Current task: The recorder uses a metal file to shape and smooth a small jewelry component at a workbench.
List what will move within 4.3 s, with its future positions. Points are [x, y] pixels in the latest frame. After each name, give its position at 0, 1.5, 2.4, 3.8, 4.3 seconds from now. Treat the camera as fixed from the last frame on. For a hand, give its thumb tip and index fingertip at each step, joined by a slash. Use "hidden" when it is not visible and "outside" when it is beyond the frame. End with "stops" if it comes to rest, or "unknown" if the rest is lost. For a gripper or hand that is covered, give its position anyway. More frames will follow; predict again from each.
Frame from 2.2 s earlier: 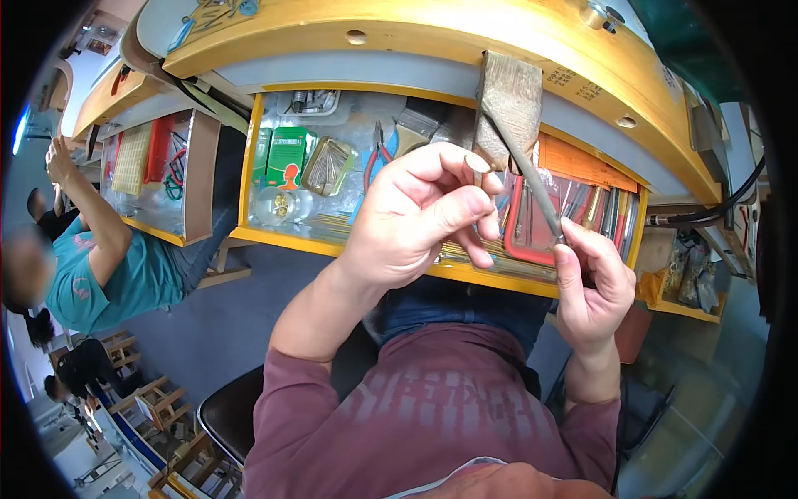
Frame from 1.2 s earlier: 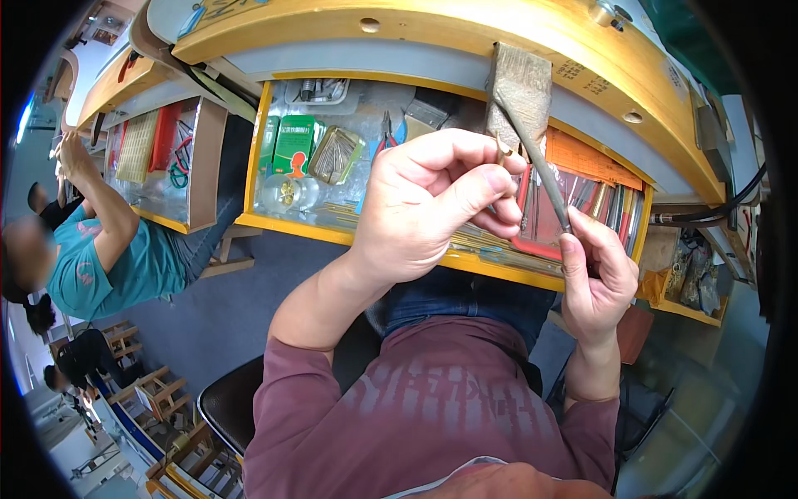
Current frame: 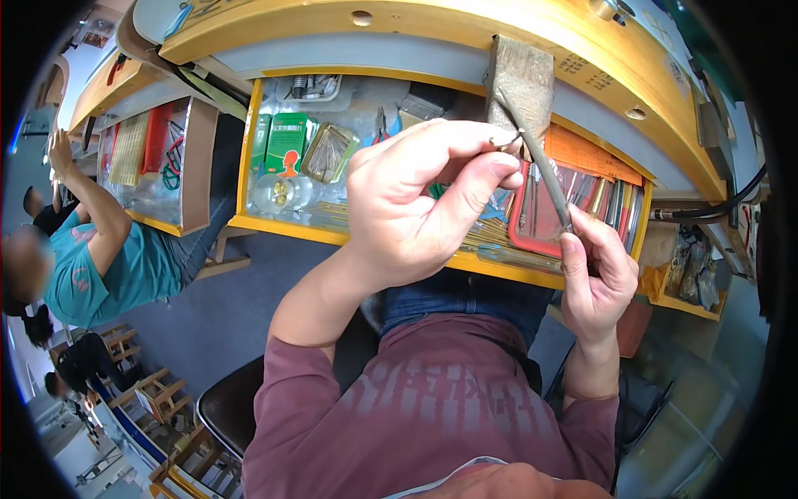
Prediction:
long gray metal file: [541, 161] [539, 192] [518, 178] [481, 111] [473, 113]
small gold ring: [509, 141] [485, 150] [481, 152] [482, 144] [477, 147]
left hand: [496, 161]/[501, 135] [480, 157]/[475, 142] [476, 147]/[473, 133] stops
right hand: [562, 236]/[571, 207] [560, 260]/[569, 227] [555, 261]/[553, 228] [540, 209]/[532, 182] [536, 210]/[527, 179]

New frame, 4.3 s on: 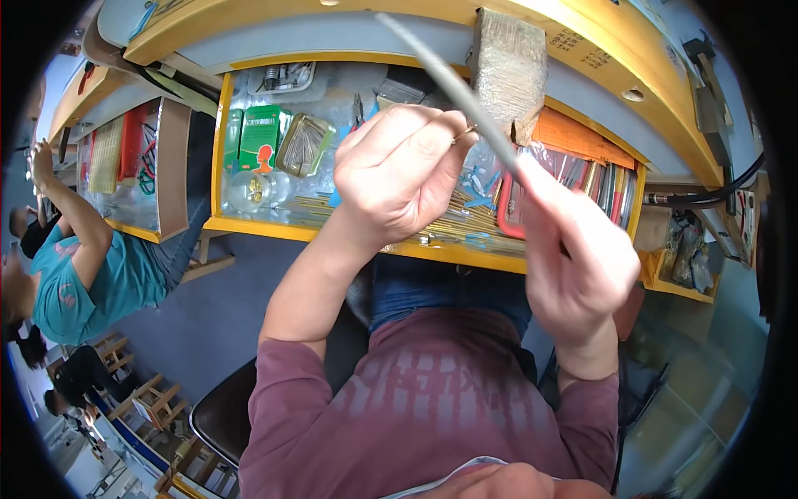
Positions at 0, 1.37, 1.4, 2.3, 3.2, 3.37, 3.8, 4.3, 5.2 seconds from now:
long gray metal file: [461, 95] [469, 130] [466, 121] [525, 133] [540, 138] [534, 162] [519, 192] [529, 129] [524, 142]
left hand: [465, 136]/[465, 120] [464, 135]/[462, 121] [461, 135]/[459, 121] [437, 131]/[468, 136] [445, 132]/[476, 131] [443, 150]/[460, 144] [469, 143]/[475, 129] [471, 144]/[475, 133] [463, 146]/[458, 136]
right hand: [532, 201]/[524, 168] [534, 231]/[540, 193] [525, 218]/[529, 177] [547, 219]/[557, 186] [558, 220]/[564, 191] [556, 244]/[551, 212] [549, 269]/[539, 239] [548, 233]/[563, 200] [552, 239]/[566, 208]

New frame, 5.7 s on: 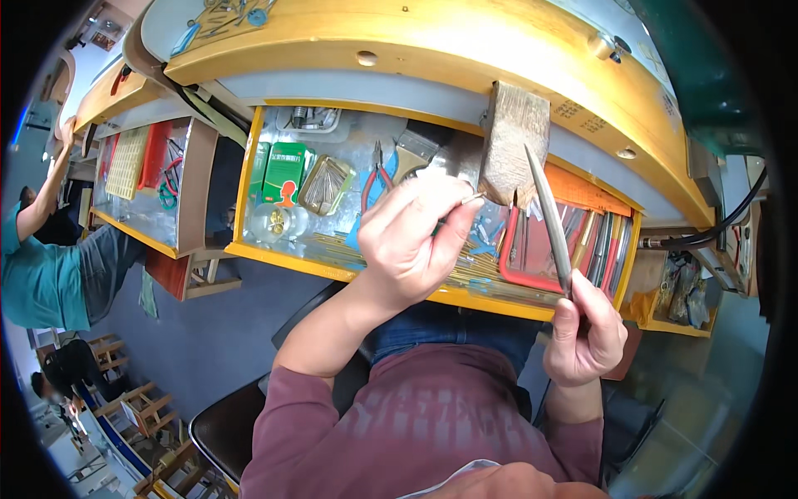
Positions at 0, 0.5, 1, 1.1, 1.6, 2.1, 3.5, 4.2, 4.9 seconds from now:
long gray metal file: [552, 222] [511, 235] [516, 206] [558, 229] [548, 217] [542, 225] [512, 240] [480, 193] [517, 233]
small gold ring: [475, 197] [473, 208] [474, 207] [480, 211] [487, 227] [505, 239] [465, 193] [468, 199] [477, 195]
left hand: [467, 200]/[461, 193] [466, 207]/[469, 189] [465, 208]/[470, 191] [471, 211]/[476, 196] [482, 246]/[488, 231] [492, 262]/[494, 248] [469, 210]/[467, 196] [472, 198]/[472, 187] [475, 197]/[475, 184]
right hand: [560, 294]/[574, 270] [541, 302]/[546, 272] [543, 288]/[557, 260] [558, 296]/[577, 271] [555, 293]/[560, 263] [554, 296]/[556, 269] [542, 298]/[547, 270] [527, 278]/[521, 242] [545, 306]/[546, 276]

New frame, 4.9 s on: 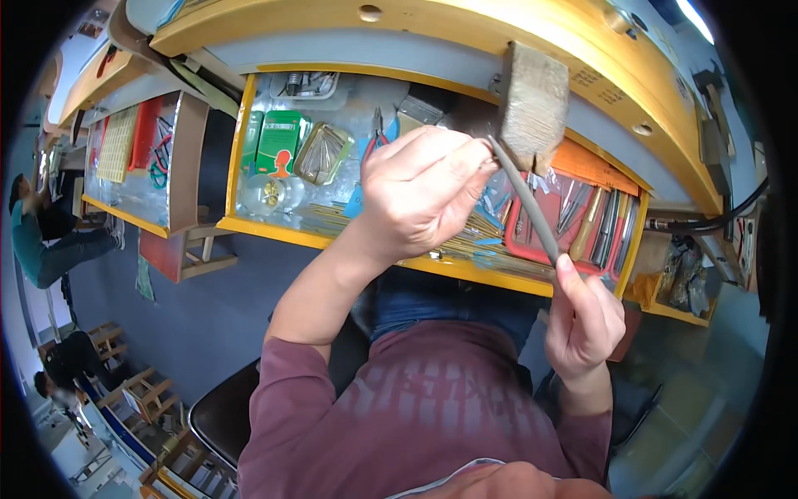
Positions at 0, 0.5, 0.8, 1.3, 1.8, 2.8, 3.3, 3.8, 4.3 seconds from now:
long gray metal file: [530, 202] [524, 192] [490, 149] [482, 128] [556, 202] [556, 195] [533, 199] [534, 167] [535, 169]
left hand: [486, 161]/[486, 146] [481, 159]/[481, 146] [483, 158]/[482, 148] [481, 161]/[479, 152] [488, 160]/[487, 146] [489, 162]/[489, 148] [484, 156]/[486, 142] [477, 168]/[474, 158] [475, 175]/[495, 185]
right hand: [557, 281]/[561, 247] [554, 274]/[564, 247] [538, 244]/[533, 201] [536, 233]/[534, 187] [567, 279]/[581, 253] [566, 281]/[583, 254] [561, 281]/[564, 250] [554, 251]/[570, 221] [554, 249]/[567, 220]

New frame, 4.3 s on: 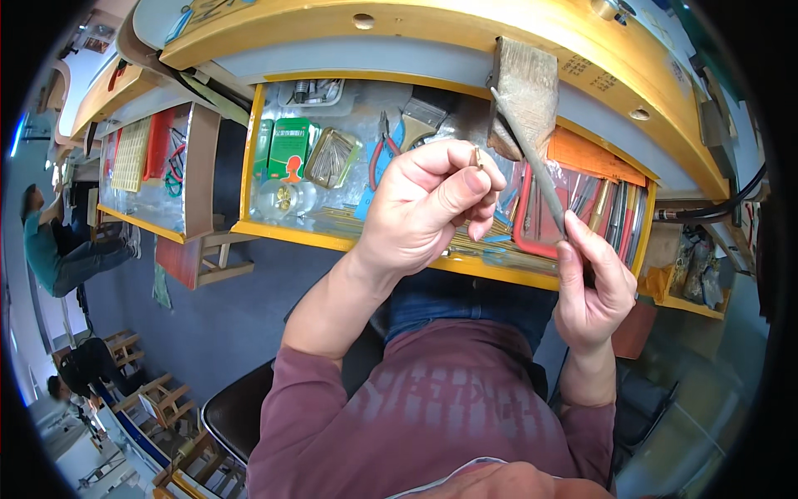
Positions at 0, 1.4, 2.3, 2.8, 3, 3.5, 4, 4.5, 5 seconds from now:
long gray metal file: [536, 163] [547, 163] [495, 165] [522, 166] [540, 207] [547, 210] [526, 203] [548, 214] [542, 201]
small gold ring: [478, 158] [506, 155] [481, 156] [479, 154] [491, 151] [499, 163] [490, 172] [486, 162] [491, 161]
left hand: [475, 171]/[496, 179] [498, 172]/[519, 170] [483, 157]/[499, 154] [480, 166]/[487, 159] [487, 163]/[487, 155] [490, 167]/[487, 154] [486, 172]/[488, 154] [478, 162]/[482, 140] [480, 165]/[484, 145]
right hand: [559, 242]/[570, 212] [565, 245]/[571, 216] [541, 248]/[546, 217] [547, 246]/[562, 218] [562, 279]/[562, 251] [568, 274]/[576, 247] [562, 269]/[574, 242] [574, 281]/[582, 254] [572, 273]/[585, 244]

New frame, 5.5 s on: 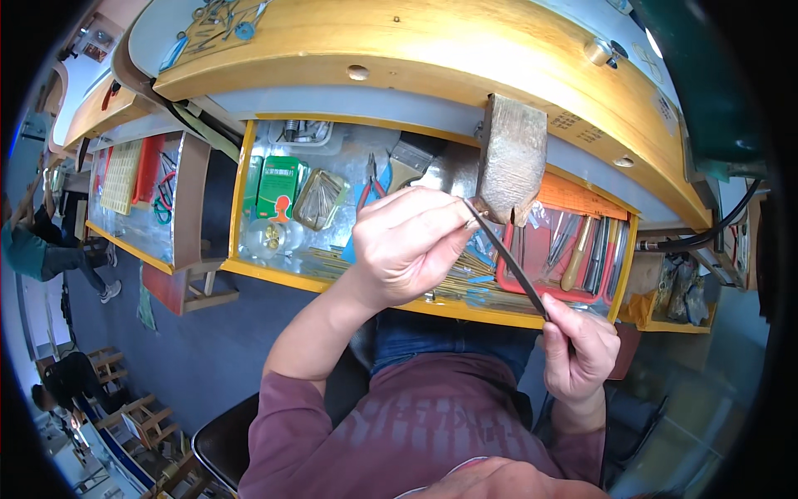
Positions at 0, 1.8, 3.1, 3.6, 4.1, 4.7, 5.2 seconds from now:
long gray metal file: [510, 261] [508, 253] [531, 257] [514, 240] [515, 267] [520, 260] [521, 254]
small gold ring: [471, 223] [460, 208] [499, 222] [492, 231] [475, 213] [475, 211] [473, 206]
left hand: [467, 222]/[471, 208] [470, 232]/[462, 215] [500, 235]/[504, 229] [484, 240]/[483, 226] [464, 219]/[469, 201] [467, 228]/[472, 218] [469, 221]/[473, 226]
right hand: [547, 320]/[551, 294] [545, 314]/[548, 293] [554, 319]/[554, 292] [545, 301]/[553, 279] [541, 316]/[546, 293] [546, 316]/[553, 294] [551, 315]/[553, 291]

